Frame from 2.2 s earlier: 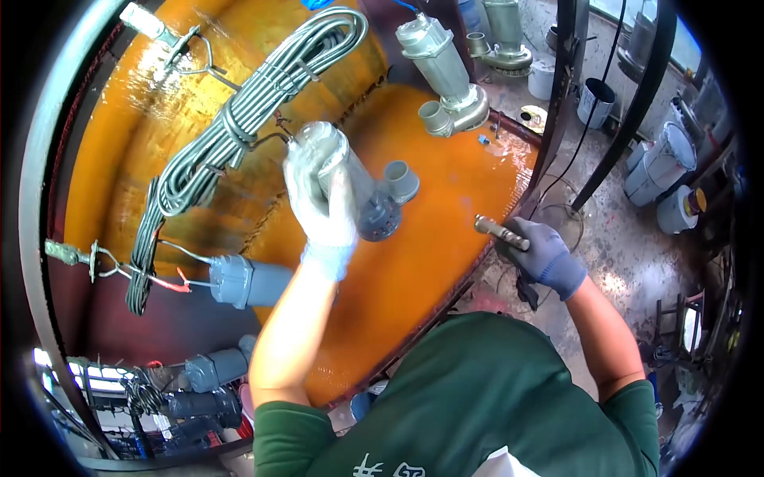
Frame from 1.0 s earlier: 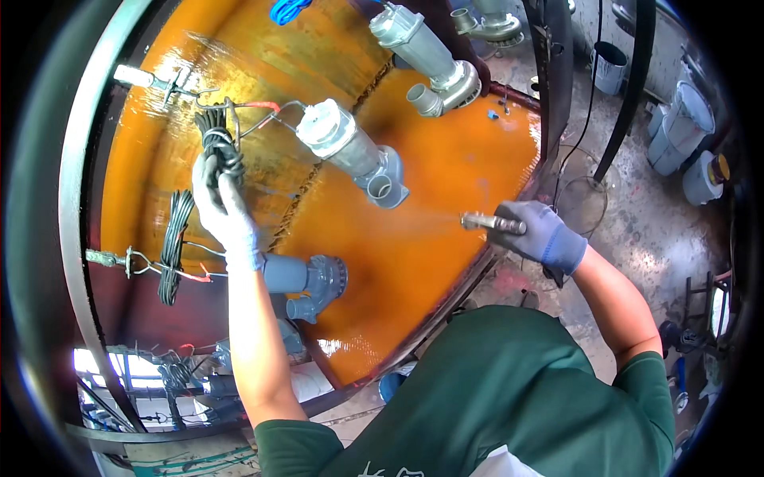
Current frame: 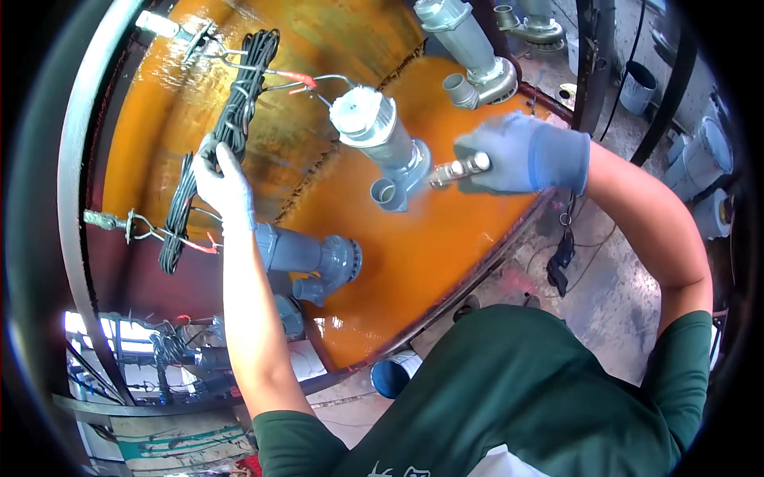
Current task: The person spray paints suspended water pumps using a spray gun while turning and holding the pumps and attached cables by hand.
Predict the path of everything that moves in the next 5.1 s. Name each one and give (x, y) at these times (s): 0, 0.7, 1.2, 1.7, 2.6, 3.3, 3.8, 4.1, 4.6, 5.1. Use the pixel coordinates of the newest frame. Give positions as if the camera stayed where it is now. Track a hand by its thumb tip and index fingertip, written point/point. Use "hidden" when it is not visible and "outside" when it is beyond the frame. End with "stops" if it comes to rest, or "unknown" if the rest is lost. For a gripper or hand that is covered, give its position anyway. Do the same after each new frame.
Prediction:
metal paint spray gun: (460, 171) (479, 183) (532, 206) (523, 169) (501, 209) (491, 188) (478, 196) (500, 165) (501, 176) (456, 151)
grey submersible pump with black cable: (382, 143) (387, 135) (395, 142) (389, 135) (387, 154) (385, 157) (393, 144) (392, 151) (381, 152) (352, 147)
coiled black cable bundle: (243, 95) (257, 67) (263, 61) (261, 63) (287, 40) (323, 17) (299, 60) (281, 73) stops
left hand: (221, 144)/(212, 139) (234, 125)/(215, 112) (234, 124)/(219, 111) (235, 126)/(219, 113) (235, 99)/(213, 82) (304, 0)/outside (256, 63)/(264, 47) (212, 132)/(221, 111) (221, 147)/(225, 122) (237, 143)/(233, 120)
right hand: (471, 189)/(479, 171) (483, 200)/(495, 188) (531, 221)/(540, 212) (516, 191)/(528, 186) (501, 221)/(513, 212) (489, 207)/(502, 195) (480, 204)/(488, 198) (496, 179)/(506, 173) (500, 189)/(510, 178) (461, 160)/(470, 146)

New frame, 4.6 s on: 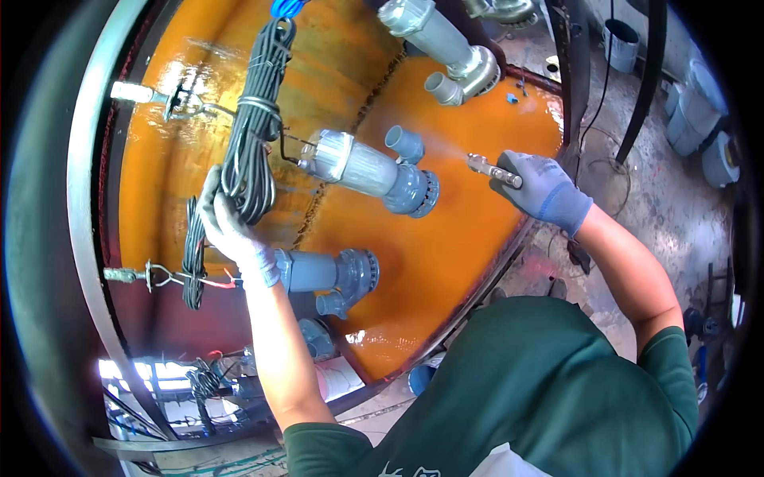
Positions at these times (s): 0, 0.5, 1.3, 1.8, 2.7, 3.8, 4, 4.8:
metal paint spray gun: (494, 172) (445, 154) (455, 95) (427, 141) (534, 197) (518, 225) (518, 224) (551, 211)
grey submersible pump with black cable: (369, 172) (339, 173) (352, 165) (362, 165) (392, 148) (387, 162) (389, 159) (382, 157)
coiled black cable bundle: (257, 119) (258, 121) (253, 124) (228, 163) (238, 145) (234, 160) (236, 157) (234, 125)
left hand: (217, 196)/(216, 171) (231, 189)/(224, 167) (208, 172)/(189, 153) (201, 182)/(206, 164) (248, 165)/(229, 153) (247, 166)/(225, 148) (239, 174)/(223, 158) (215, 177)/(205, 175)
right hand: (495, 185)/(504, 171) (452, 163)/(459, 147) (459, 122)/(464, 110) (443, 166)/(452, 154) (523, 218)/(520, 209) (517, 235)/(520, 231) (519, 230)/(523, 230) (547, 227)/(547, 225)

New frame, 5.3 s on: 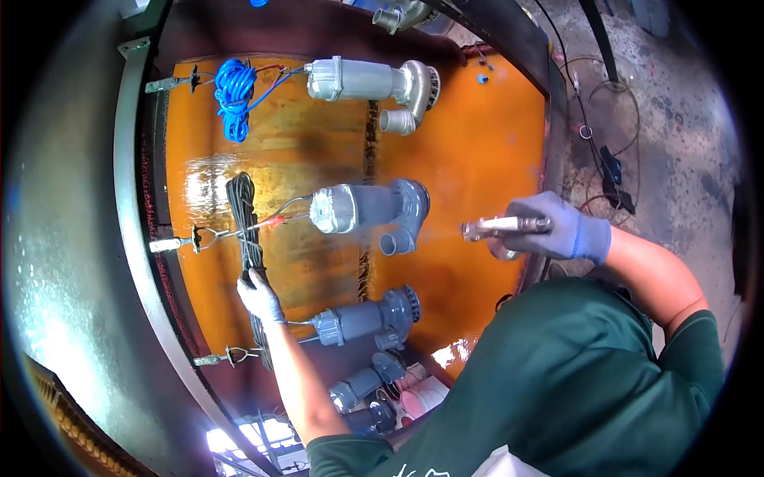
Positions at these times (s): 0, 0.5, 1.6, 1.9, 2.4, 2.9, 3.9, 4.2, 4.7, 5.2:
metal paint spray gun: (504, 228) (508, 202) (510, 222) (503, 234) (472, 269) (479, 242) (493, 222) (488, 223) (475, 222) (448, 229)
grey submersible pump with black cable: (370, 207) (371, 208) (372, 221) (370, 230) (369, 228) (370, 226) (375, 223) (373, 222) (368, 223) (364, 226)
coiled black cable bundle: (246, 224) (247, 222) (243, 193) (243, 179) (244, 182) (247, 185) (251, 205) (252, 215) (252, 223) (253, 231)
left hand: (250, 271)/(246, 275) (250, 268)/(247, 272) (242, 245)/(222, 241) (243, 195)/(223, 182) (245, 184)/(244, 164) (246, 191)/(241, 169) (239, 215)/(220, 203) (238, 238)/(222, 225) (242, 277)/(232, 263) (244, 296)/(238, 282)
right hand: (509, 240)/(515, 232) (506, 225)/(512, 219) (511, 238)/(517, 230) (507, 253)/(510, 245) (478, 280)/(481, 263) (481, 262)/(485, 247) (492, 242)/(499, 233) (490, 236)/(498, 229) (478, 236)/(486, 229) (447, 248)/(456, 235)

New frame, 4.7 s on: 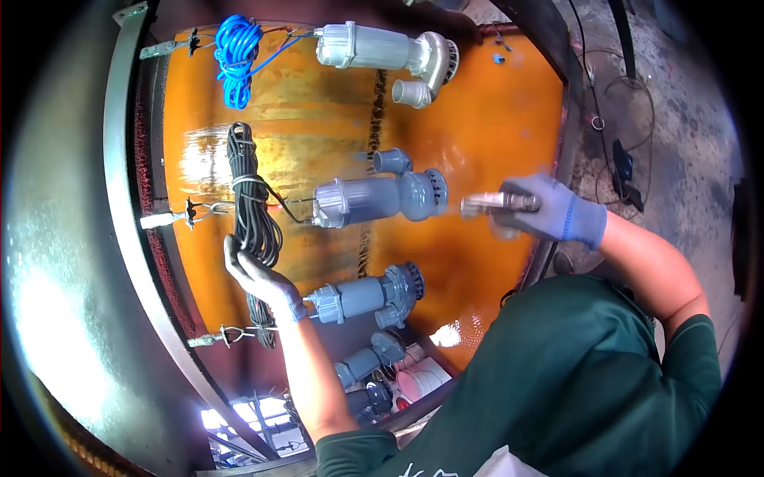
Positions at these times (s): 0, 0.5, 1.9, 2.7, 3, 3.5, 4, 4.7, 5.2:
metal paint spray gun: (499, 204) (471, 209) (504, 217) (495, 217) (495, 182) (489, 196) (496, 201) (483, 157) (458, 153)
grey submersible pump with black cable: (378, 198) (369, 201) (377, 195) (374, 193) (374, 191) (372, 185) (375, 183) (339, 208) (346, 211)
coiled black cable bundle: (251, 194) (250, 204) (252, 201) (249, 204) (248, 209) (246, 220) (250, 221) (240, 244) (241, 229)
left hand: (238, 254)/(228, 239) (241, 274)/(234, 259) (244, 275)/(236, 263) (246, 284)/(238, 274) (247, 281)/(234, 274) (230, 235)/(216, 218) (239, 238)/(228, 217) (257, 272)/(247, 263) (262, 266)/(248, 260)
right hand: (501, 219)/(509, 212) (469, 231)/(478, 217) (507, 227)/(513, 213) (497, 225)/(504, 217) (495, 204)/(503, 197) (487, 219)/(497, 210) (493, 216)/(501, 210) (485, 179)/(488, 166) (466, 181)/(465, 165)

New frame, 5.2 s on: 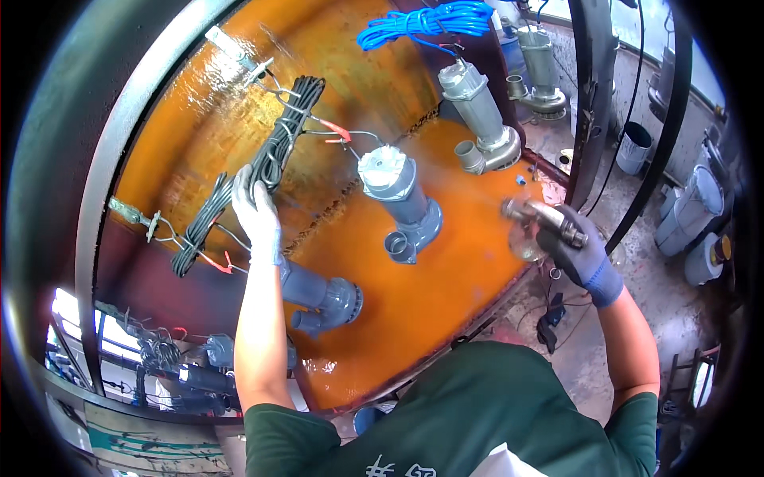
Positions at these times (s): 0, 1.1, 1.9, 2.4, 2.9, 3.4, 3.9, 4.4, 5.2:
metal paint spray gun: (542, 222) (496, 174) (480, 160) (446, 193) (403, 188) (468, 145) (505, 140) (495, 156) (476, 120)
coiled black cable bundle: (284, 134) (290, 152) stops
left hand: (259, 184)/(248, 168) (403, 417)/(400, 418) (408, 409)/(410, 411) (404, 400)/(405, 400) (403, 409)/(403, 409) (406, 403)/(406, 402) (402, 404)/(402, 403) (406, 405)/(405, 404) (410, 377)/(408, 371)
right hand: (537, 241)/(537, 232) (502, 196)/(496, 186) (477, 188)/(465, 166) (443, 208)/(432, 175) (402, 216)/(418, 207) (458, 164)/(458, 149) (496, 153)/(498, 155) (492, 170)/(489, 159) (480, 145)/(485, 124)

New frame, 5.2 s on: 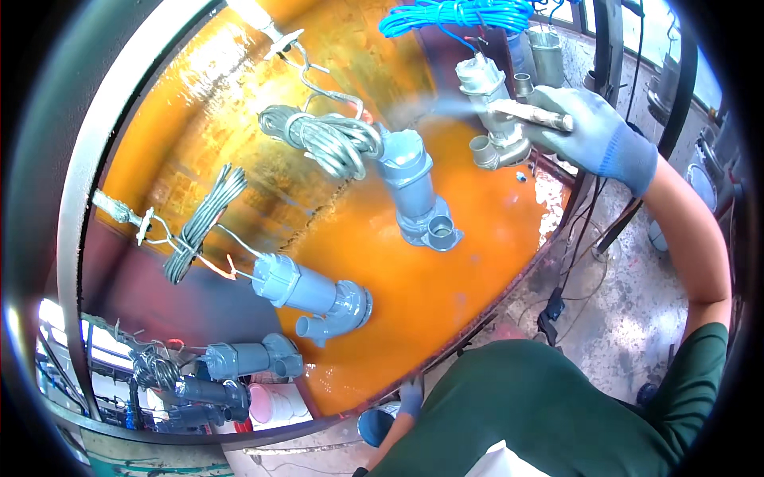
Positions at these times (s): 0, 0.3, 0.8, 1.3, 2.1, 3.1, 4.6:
metal paint spray gun: (525, 116) (566, 214) (558, 271) (572, 252) (594, 178) (580, 180) (552, 229)
coiled black cable bundle: (322, 140) (322, 140) (315, 138) (305, 118) (306, 118) (312, 104) (378, 90)
left hand: (421, 379)/(418, 373) (399, 269)/(360, 240) (347, 185)/(327, 150) (262, 181)/(250, 168) (276, 183)/(258, 165) (267, 176)/(245, 159) (391, 262)/(359, 237)
right hand: (531, 141)/(532, 121) (561, 226)/(557, 214) (555, 281)/(555, 274) (574, 265)/(573, 254) (605, 191)/(600, 158) (584, 204)/(584, 191) (553, 244)/(553, 230)

